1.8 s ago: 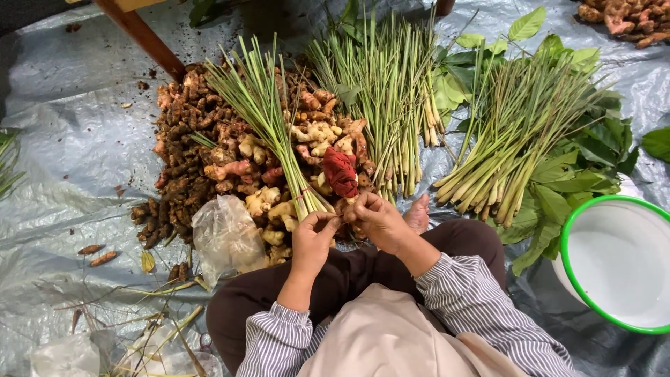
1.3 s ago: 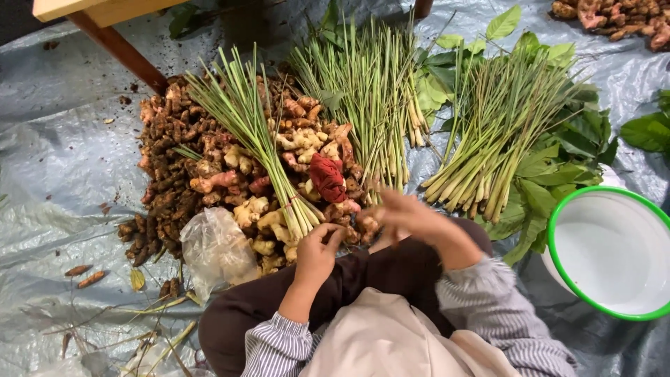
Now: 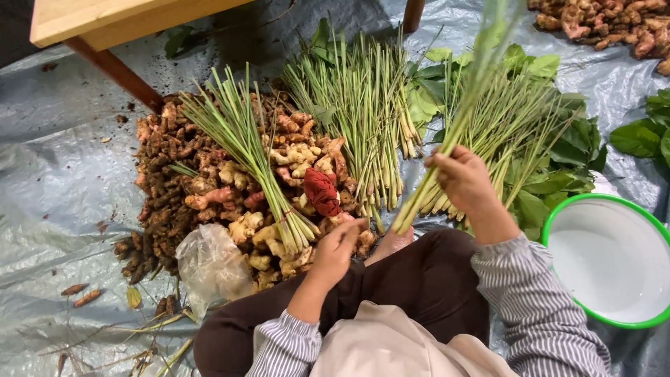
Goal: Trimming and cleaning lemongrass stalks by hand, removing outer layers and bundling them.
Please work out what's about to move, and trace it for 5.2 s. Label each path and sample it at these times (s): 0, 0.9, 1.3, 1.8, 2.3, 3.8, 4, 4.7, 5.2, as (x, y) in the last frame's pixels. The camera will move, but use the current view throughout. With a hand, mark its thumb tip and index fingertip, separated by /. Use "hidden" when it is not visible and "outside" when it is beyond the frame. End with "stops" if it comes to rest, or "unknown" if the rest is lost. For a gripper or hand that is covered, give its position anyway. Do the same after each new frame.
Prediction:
bunch of lemongrass stalks: (457, 126) (249, 151) (251, 173) (227, 210) (231, 213) (247, 242) (240, 247) (258, 251) (235, 266)
left hand: (357, 228)/(367, 222) (318, 201)/(330, 217) (316, 208)/(327, 214) (315, 208)/(320, 204) (312, 215)/(321, 224) (301, 224)/(302, 224) (287, 225)/(288, 223) (330, 227)/(326, 226) (303, 227)/(300, 224)
right hand: (437, 157)/(437, 152) (384, 193)/(358, 183) (386, 206)/(349, 202) (363, 216)/(337, 205) (337, 229)/(334, 210) (365, 200)/(351, 189) (365, 198)/(363, 183) (344, 219)/(355, 227) (328, 269)/(327, 275)

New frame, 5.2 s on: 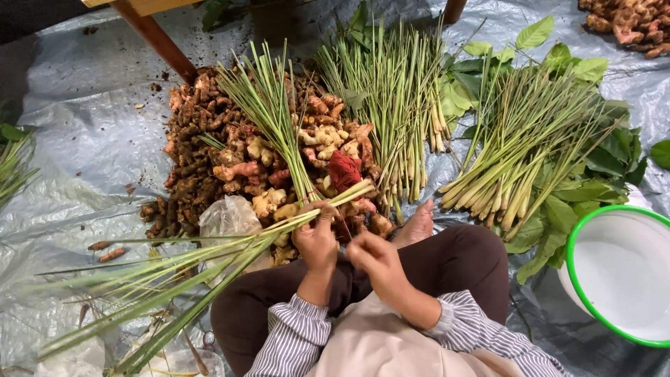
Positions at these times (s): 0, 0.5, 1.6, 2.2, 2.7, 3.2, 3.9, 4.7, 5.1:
bunch of lemongrass stalks: (262, 237) (272, 224) (266, 232) (258, 222) (262, 237) (270, 228) (260, 251) (263, 220) (248, 225)
left hand: (330, 207)/(328, 204) (315, 210)/(315, 213) (309, 211)/(312, 213) (338, 226)/(336, 228) (335, 209)/(333, 210) (325, 221)/(325, 224) (353, 217)/(355, 219) (343, 229)/(339, 230) (343, 230)/(338, 234)
right hand: (352, 250)/(351, 256) (393, 221)/(384, 215) (380, 235)/(378, 212) (427, 211)/(404, 179) (370, 266)/(360, 232) (413, 211)/(397, 205) (363, 247)/(360, 212) (417, 217)/(394, 195) (423, 221)/(401, 173)

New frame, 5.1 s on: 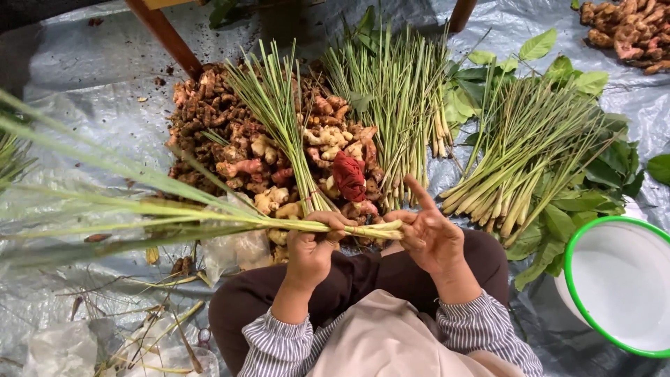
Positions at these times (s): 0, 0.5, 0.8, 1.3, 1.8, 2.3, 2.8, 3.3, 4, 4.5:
bunch of lemongrass stalks: (251, 221) (259, 216) (263, 228) (258, 210) (286, 152) (281, 156) (291, 144) (285, 153) (289, 142) (291, 137)
left hand: (347, 228)/(342, 231) (360, 227)/(356, 232) (365, 223)/(363, 228) (355, 215)/(352, 216) (376, 243)/(373, 233) (342, 215)/(339, 201) (345, 220)/(338, 201) (342, 212)/(302, 182) (311, 206)/(304, 195) (324, 213)/(315, 203)
right hand: (426, 221)/(405, 173) (412, 222)/(420, 177) (410, 220)/(429, 171) (379, 247)/(386, 203) (359, 255)/(351, 245) (338, 252)/(345, 254) (340, 253)/(350, 253) (333, 249)/(341, 253) (321, 210)/(322, 188) (384, 172)/(384, 162)

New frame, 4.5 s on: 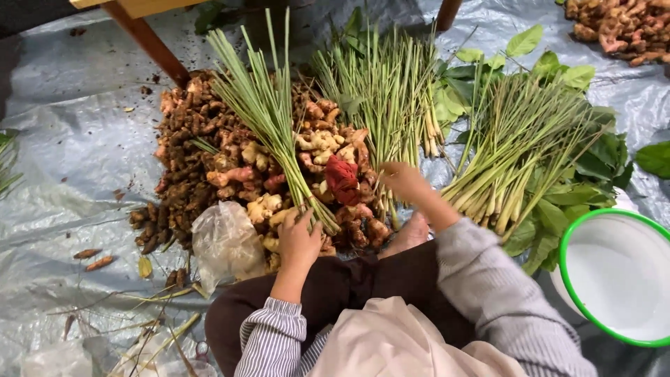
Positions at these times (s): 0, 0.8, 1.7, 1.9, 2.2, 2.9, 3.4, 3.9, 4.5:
bunch of lemongrass stalks: hidden (499, 148) (347, 129) (357, 129) (362, 131) (312, 128) (314, 128) (348, 131) (268, 144)
left hand: (319, 221)/(311, 211) (314, 206)/(317, 198) (350, 218)/(359, 213) (356, 222)/(364, 217) (349, 217)/(364, 229) (339, 214)/(348, 217) (342, 205)/(351, 209) (356, 217)/(359, 219) (330, 209)/(340, 209)
right hand: (378, 177)/(378, 167) (457, 186)/(462, 183) (354, 197)/(355, 186) (346, 194)/(345, 182) (352, 188)/(346, 181) (451, 155)/(460, 143) (414, 152)/(413, 147) (344, 198)/(345, 192) (346, 195)/(328, 198)

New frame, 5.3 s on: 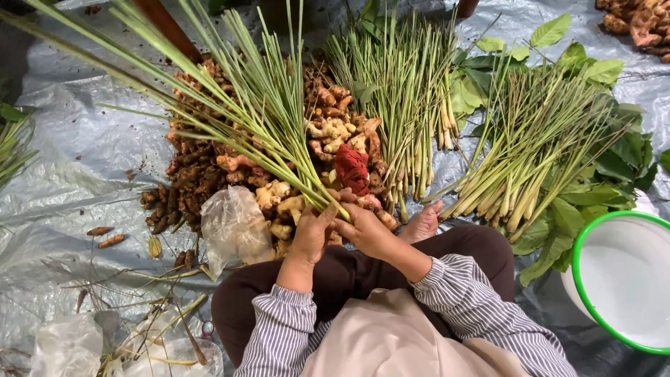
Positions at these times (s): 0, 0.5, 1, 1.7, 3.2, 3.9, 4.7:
bunch of lemongrass stalks: (262, 147) (255, 150) (235, 189) (229, 189) (249, 206) (235, 223) (254, 183)
left hand: (339, 201)/(341, 189) (322, 204)/(333, 200) (318, 200)/(326, 198) (313, 189)/(322, 193) (309, 203)/(317, 208) (291, 199)/(302, 200) (343, 212)/(343, 222)
right hand: (332, 220)/(332, 221) (330, 226)/(337, 223) (392, 217)/(395, 216) (398, 202)/(399, 206) (360, 193)/(360, 207) (349, 225)/(351, 227) (357, 216)/(353, 190)

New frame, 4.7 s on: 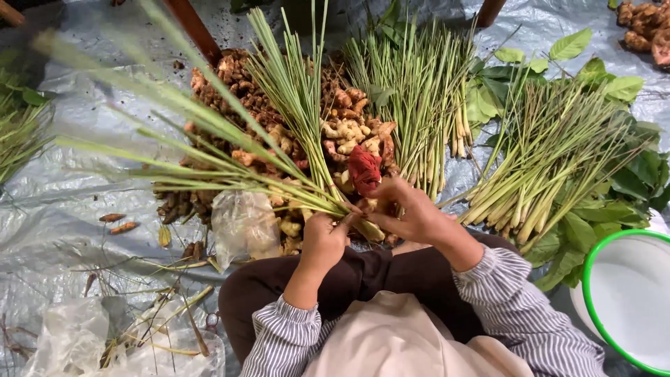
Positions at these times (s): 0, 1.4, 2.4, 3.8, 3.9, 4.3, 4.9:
bunch of lemongrass stalks: (272, 180) (274, 220) (281, 184) (281, 212) (283, 211) (268, 219) (261, 210)
left hand: (358, 213)/(358, 223) (355, 206)/(361, 207) (375, 222)/(373, 227) (332, 208)/(342, 213) (335, 206)/(345, 211) (335, 207)/(344, 211) (341, 203)/(346, 210)
right hand: (372, 218)/(370, 192) (365, 226)/(374, 216) (380, 229)/(392, 213) (403, 210)/(376, 188) (391, 209)/(369, 189) (369, 226)/(367, 221) (364, 231)/(363, 214)

